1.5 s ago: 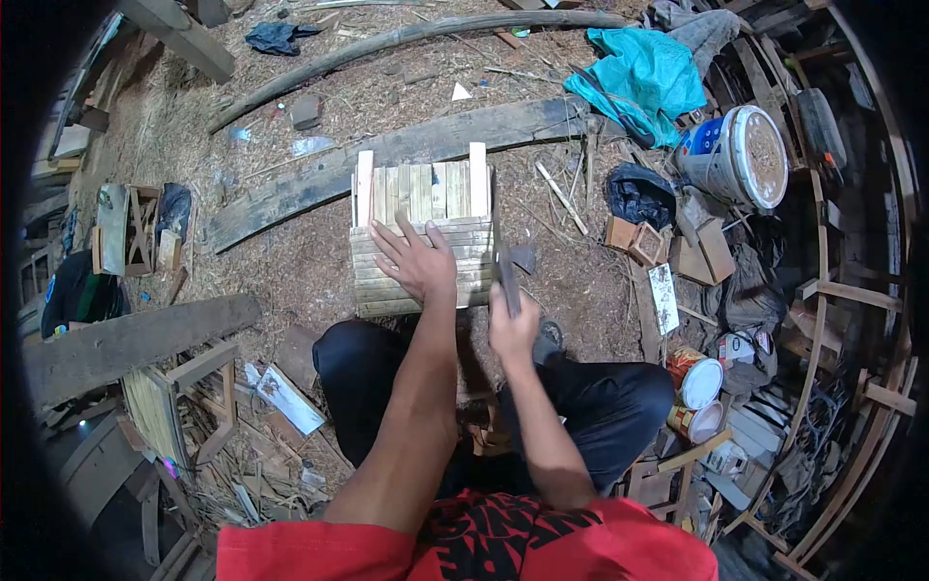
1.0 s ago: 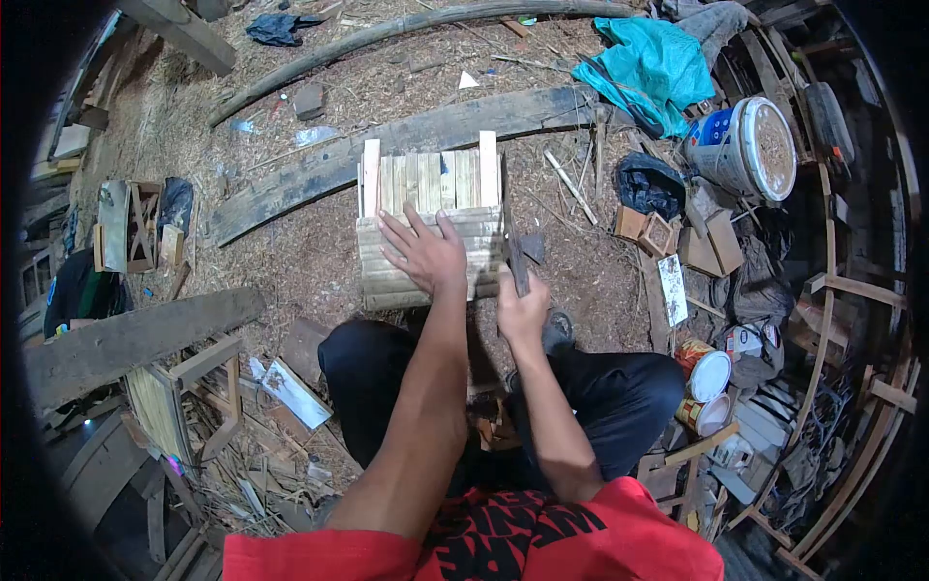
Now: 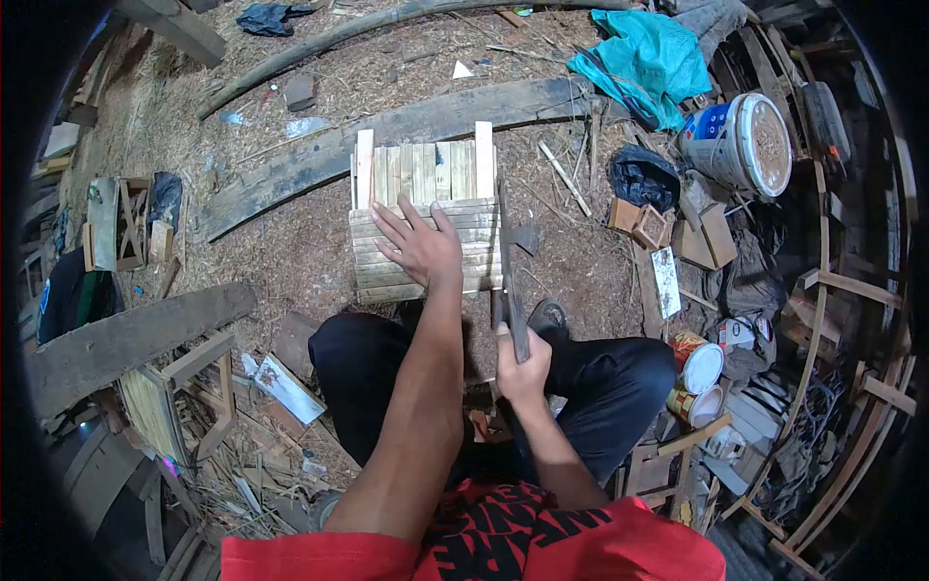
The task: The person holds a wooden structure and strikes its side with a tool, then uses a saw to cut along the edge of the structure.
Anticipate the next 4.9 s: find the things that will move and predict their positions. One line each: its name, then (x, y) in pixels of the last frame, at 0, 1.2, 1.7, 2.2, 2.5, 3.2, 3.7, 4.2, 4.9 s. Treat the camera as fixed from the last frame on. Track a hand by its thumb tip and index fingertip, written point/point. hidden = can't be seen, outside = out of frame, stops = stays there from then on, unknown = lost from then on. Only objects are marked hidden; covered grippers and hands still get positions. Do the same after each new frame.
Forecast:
hand saw: (509, 279) (513, 277) (509, 232) (507, 279) (505, 231) (506, 206) (508, 235) (507, 268) (507, 269)
left hand: (433, 206)/(396, 194) (430, 209)/(397, 194) (466, 210)/(458, 197) stops
right hand: (501, 317)/(501, 334) (517, 318)/(514, 340) (504, 273)/(502, 291) (499, 321)/(497, 341) (498, 268)/(498, 286) (503, 248)/(502, 257) (502, 275)/(499, 280) (504, 300)/(502, 320) (498, 314)/(500, 325)

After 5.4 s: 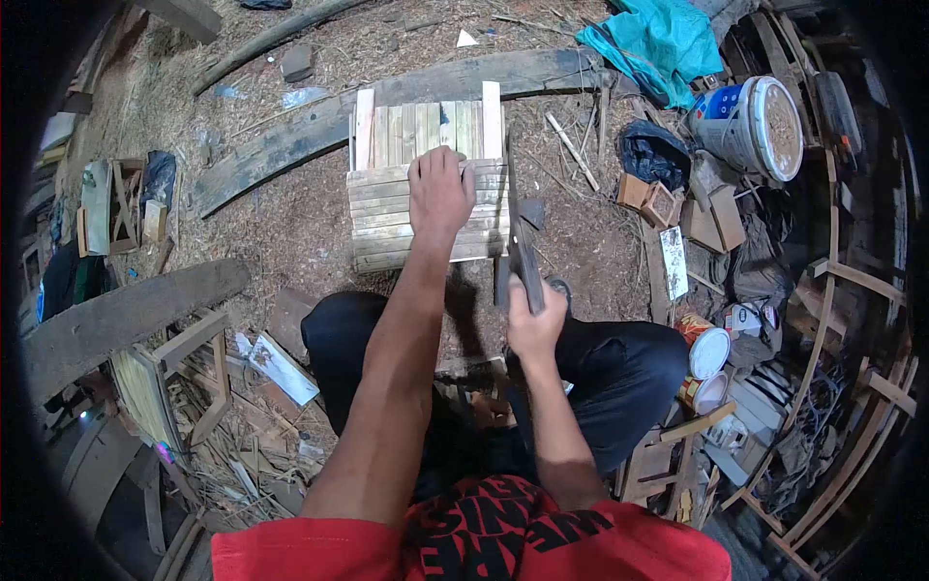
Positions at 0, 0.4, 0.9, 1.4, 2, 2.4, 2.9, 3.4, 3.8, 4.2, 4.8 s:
hand saw: (517, 232) (513, 230) (521, 186) (518, 178) (545, 224) (567, 217) (581, 211) (591, 205) (616, 226) (571, 282) (534, 340)
slatted wooden stool-like structure: (428, 177) (427, 177) (429, 179) (429, 179) (429, 180) (428, 179) (432, 179) (440, 183) (438, 191) (446, 246) (435, 278)
left hand: (470, 168)/(459, 158) (467, 167)/(456, 156) (470, 175)/(462, 162) (470, 172)/(460, 162) (468, 171)/(459, 161) (470, 170)/(460, 161) (468, 172)/(460, 159) (485, 184)/(467, 163) (493, 196)/(466, 169) (512, 263)/(478, 236) (497, 291)/(473, 277)
right hand: (510, 278)/(510, 293) (501, 278)/(498, 291) (520, 226)/(517, 244) (517, 217)/(515, 230) (544, 273)/(545, 292) (587, 266)/(586, 300) (583, 239)/(577, 265) (581, 210)/(580, 214) (615, 260)/(603, 256) (569, 315)/(559, 308) (531, 369)/(532, 366)

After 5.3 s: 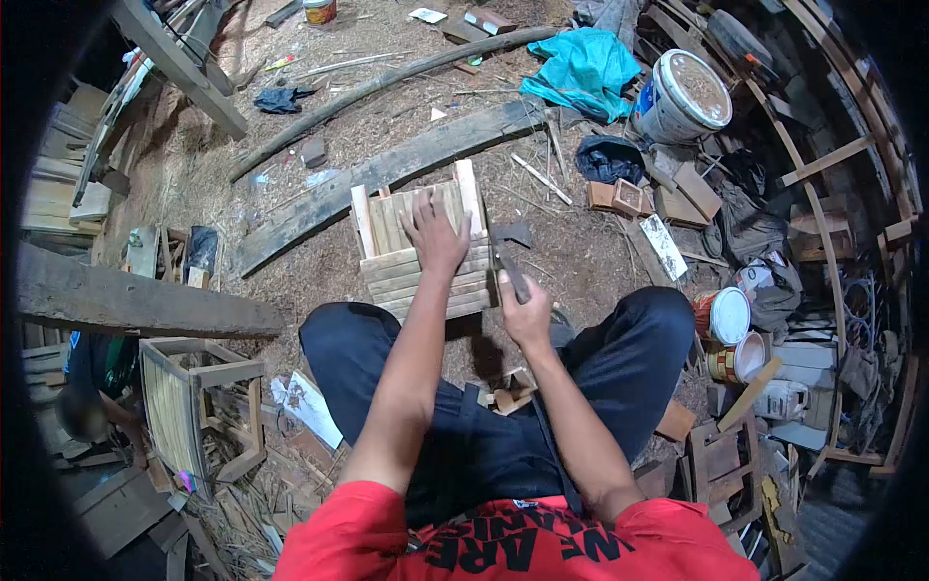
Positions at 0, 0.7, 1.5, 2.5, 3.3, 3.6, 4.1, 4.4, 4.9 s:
hand saw: (498, 250) (497, 235) (492, 207) (486, 191) (486, 207) (484, 216) (485, 207) (497, 217) (475, 146)
slatted wooden stool-like structure: (424, 247) (425, 203) stops
left hand: (466, 216)/(441, 195) (462, 229)/(445, 203) (464, 210)/(444, 186) (463, 212)/(444, 186) (463, 212)/(444, 186) (462, 209)/(443, 185) (462, 212)/(444, 187) (461, 212)/(444, 186) (421, 115)/(418, 115)
right hand: (503, 275)/(506, 284) (497, 263)/(500, 274) (492, 228)/(495, 240) (485, 205)/(487, 221) (484, 236)/(489, 258) (484, 247)/(484, 260) (483, 234)/(484, 243) (501, 258)/(504, 267) (544, 191)/(552, 206)

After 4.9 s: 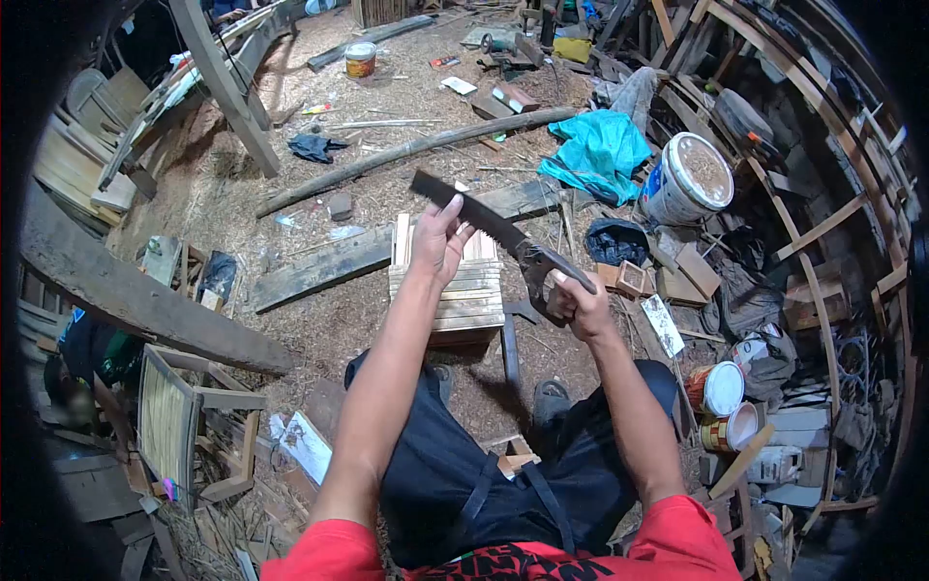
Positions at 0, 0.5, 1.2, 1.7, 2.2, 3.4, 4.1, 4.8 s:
hand saw: (501, 232) (505, 222) (530, 248) (512, 297) (503, 284) (505, 303) (503, 299) (504, 290)
left hand: (456, 199)/(453, 197) (459, 204)/(443, 200) (479, 216)/(484, 222) (481, 288)/(462, 261) (466, 278)/(440, 260) (471, 278)/(452, 256) stops
right hand: (556, 277)/(562, 290) (559, 253)/(565, 270) (531, 286)/(542, 301) (510, 321)/(512, 334) (504, 312)/(504, 329) (504, 326)/(504, 341) (501, 333)/(500, 345) (503, 320)/(505, 338)

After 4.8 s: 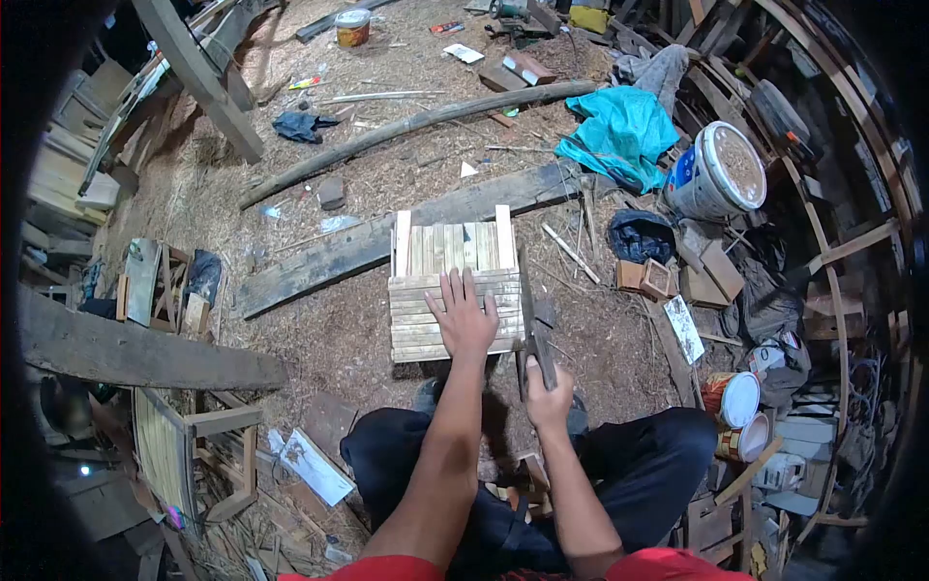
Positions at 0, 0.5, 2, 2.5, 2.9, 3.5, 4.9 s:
hand saw: (531, 320) (528, 311) (530, 289) (530, 314) (532, 327) (525, 287) (526, 301)
right hand: (531, 359)/(532, 377) (525, 345)/(524, 355) (530, 319)/(529, 336) (528, 354)/(528, 366) (531, 364)/(528, 379) (522, 317)/(522, 333) (520, 339)/(521, 349)

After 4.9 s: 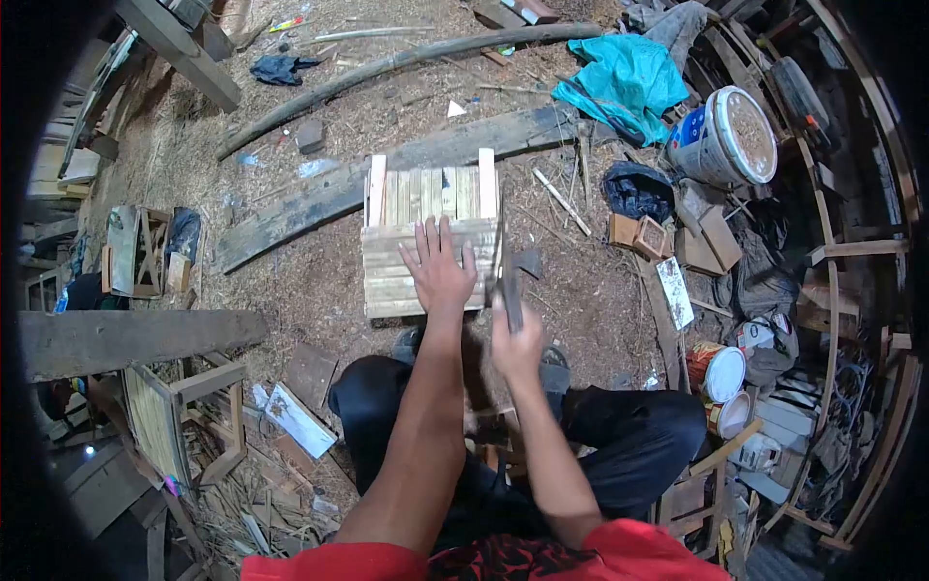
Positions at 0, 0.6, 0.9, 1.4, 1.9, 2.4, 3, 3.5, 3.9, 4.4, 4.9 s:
hand saw: (505, 261) (511, 292) (515, 290) (533, 283) (509, 250) (506, 289) (507, 246) (504, 291) (507, 285) (509, 250) (508, 262)
right hand: (497, 304)/(498, 312) (505, 334)/(505, 338) (511, 337)/(509, 343) (527, 323)/(523, 342) (505, 280)/(500, 290) (501, 318)/(502, 327) (501, 274)/(500, 286) (500, 322)/(501, 334) (503, 324)/(500, 331) (505, 287)/(502, 300) (508, 302)/(504, 319)

